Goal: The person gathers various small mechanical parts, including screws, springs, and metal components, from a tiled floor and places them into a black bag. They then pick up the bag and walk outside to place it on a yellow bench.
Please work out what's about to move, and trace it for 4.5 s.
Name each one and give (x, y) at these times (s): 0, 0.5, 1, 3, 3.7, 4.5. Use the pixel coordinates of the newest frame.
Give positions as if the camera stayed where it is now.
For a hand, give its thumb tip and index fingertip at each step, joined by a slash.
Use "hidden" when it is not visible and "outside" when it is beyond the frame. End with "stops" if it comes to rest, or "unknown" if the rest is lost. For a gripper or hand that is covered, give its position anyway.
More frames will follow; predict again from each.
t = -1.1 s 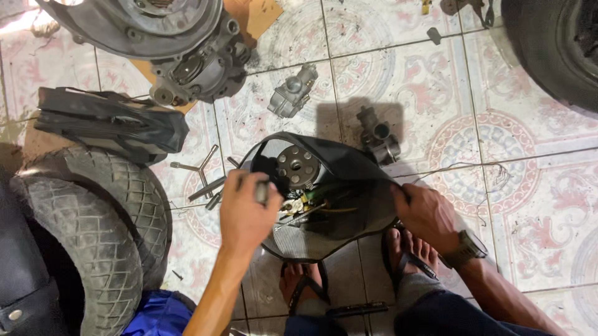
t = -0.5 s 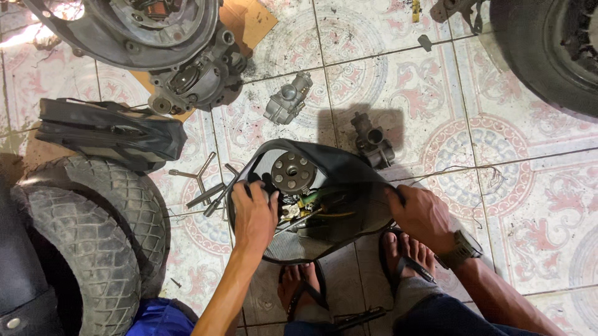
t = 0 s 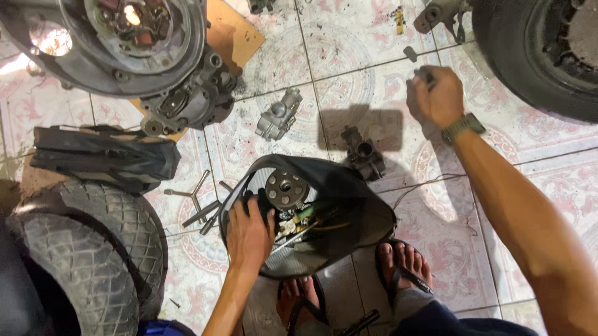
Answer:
black bag: (308, 217) (307, 215) (314, 218) (294, 217) (321, 224) (529, 254)
small flat dark grey piece: (410, 54) (401, 55) (392, 127) hidden hidden hidden
left hand: (272, 215)/(256, 203) (272, 216)/(256, 197) (274, 220)/(257, 203) (241, 211)/(226, 181) (233, 223)/(236, 218) (421, 202)/(419, 193)
right hand: (413, 79)/(419, 74) (409, 61)/(412, 67) (387, 138)/(381, 129) (353, 227)/(351, 216) (419, 237)/(424, 241) outside

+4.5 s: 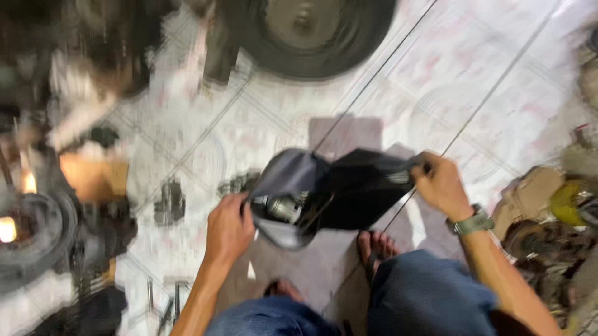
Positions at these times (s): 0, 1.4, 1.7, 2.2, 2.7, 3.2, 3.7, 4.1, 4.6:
black bag: (327, 194) hidden outside outside outside outside outside outside outside

